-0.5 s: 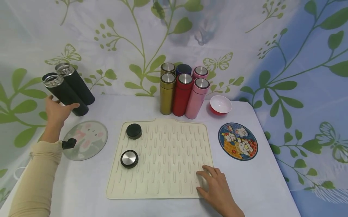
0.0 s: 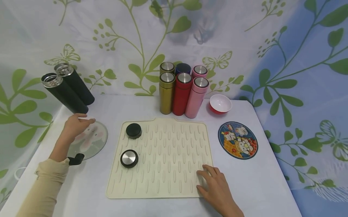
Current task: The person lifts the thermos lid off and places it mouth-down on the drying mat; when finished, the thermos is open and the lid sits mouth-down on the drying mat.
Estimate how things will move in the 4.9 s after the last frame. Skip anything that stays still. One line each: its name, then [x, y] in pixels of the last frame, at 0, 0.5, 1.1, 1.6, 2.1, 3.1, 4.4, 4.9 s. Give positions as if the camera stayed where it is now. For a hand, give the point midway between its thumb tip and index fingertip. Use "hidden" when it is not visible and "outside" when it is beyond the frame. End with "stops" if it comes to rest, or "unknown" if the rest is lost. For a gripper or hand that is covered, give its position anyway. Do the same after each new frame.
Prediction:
gold thermos: [166, 99] [166, 99] [166, 99] [166, 99] [166, 99] [159, 104] [140, 131] [141, 141]
gold thermos lid: [167, 80] [167, 80] [167, 80] [167, 80] [167, 80] [150, 94] [134, 106] [153, 132]
left hand: [91, 117] [127, 103] [152, 95] [165, 92] [167, 90] [159, 100] [144, 119] [152, 141]

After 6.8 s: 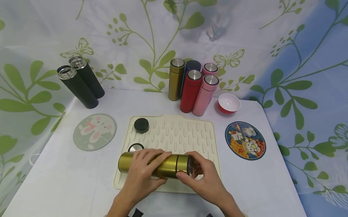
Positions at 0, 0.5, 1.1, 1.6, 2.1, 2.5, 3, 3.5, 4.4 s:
gold thermos lid: [185, 166] [181, 171] [179, 168] [178, 168] [179, 167] stops
right hand: [182, 166] [177, 171] [173, 166] [174, 171] [173, 164] [173, 170] stops

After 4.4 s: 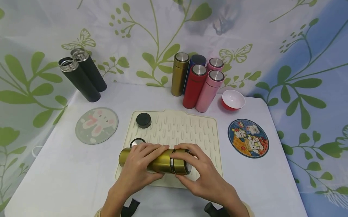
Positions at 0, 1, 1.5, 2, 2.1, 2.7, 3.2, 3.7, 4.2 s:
gold thermos: [146, 160] [148, 161] [145, 162] [131, 156] [129, 154] [123, 152] [123, 151] [124, 152] [120, 150]
gold thermos lid: [182, 162] [184, 162] [197, 154] [188, 137] [187, 135] [172, 126] [165, 122] stops
left hand: [169, 162] [170, 163] [158, 162] [141, 154] [139, 154] [132, 150] [132, 150] [133, 151] [129, 148]
right hand: [175, 167] [179, 169] [193, 156] [186, 138] [185, 136] [171, 126] [163, 122] [162, 122] [168, 122]

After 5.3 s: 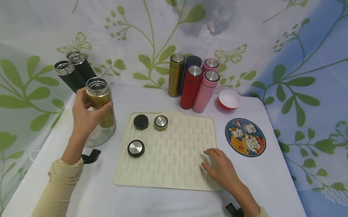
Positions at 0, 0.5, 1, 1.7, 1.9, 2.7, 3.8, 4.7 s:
gold thermos: [103, 105] [104, 86] [103, 78] stops
left hand: [104, 96] [103, 78] [100, 70] [99, 68] [97, 67] [94, 67] [152, 83] [177, 73]
right hand: [205, 159] [207, 173] stops

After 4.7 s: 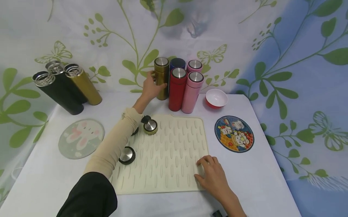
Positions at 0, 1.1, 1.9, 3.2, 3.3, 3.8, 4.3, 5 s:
gold thermos: [162, 85] [147, 86] [135, 114] [138, 167] [139, 168] [136, 165] [138, 164] [137, 160]
gold thermos lid: [162, 64] [140, 65] [132, 88] [173, 162] [173, 162] [173, 160] [171, 160] [173, 157]
left hand: [163, 76] [148, 77] [139, 103] [159, 167] [159, 167] [158, 163] [157, 162] [157, 159]
right hand: [198, 172] [199, 172] [198, 172] [171, 164] [169, 164] [169, 158] [166, 164] [167, 154]

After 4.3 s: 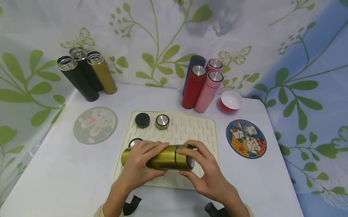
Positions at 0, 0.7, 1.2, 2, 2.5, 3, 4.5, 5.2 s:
gold thermos: [149, 157] [148, 153] [146, 153] [143, 155] [143, 156] [145, 156] [147, 157] [141, 144]
left hand: [169, 157] [169, 154] [167, 154] [164, 156] [164, 157] [165, 157] [166, 158] [146, 145]
right hand: [180, 161] [181, 151] [181, 151] [179, 154] [176, 161] [180, 151] [182, 160] [180, 155]

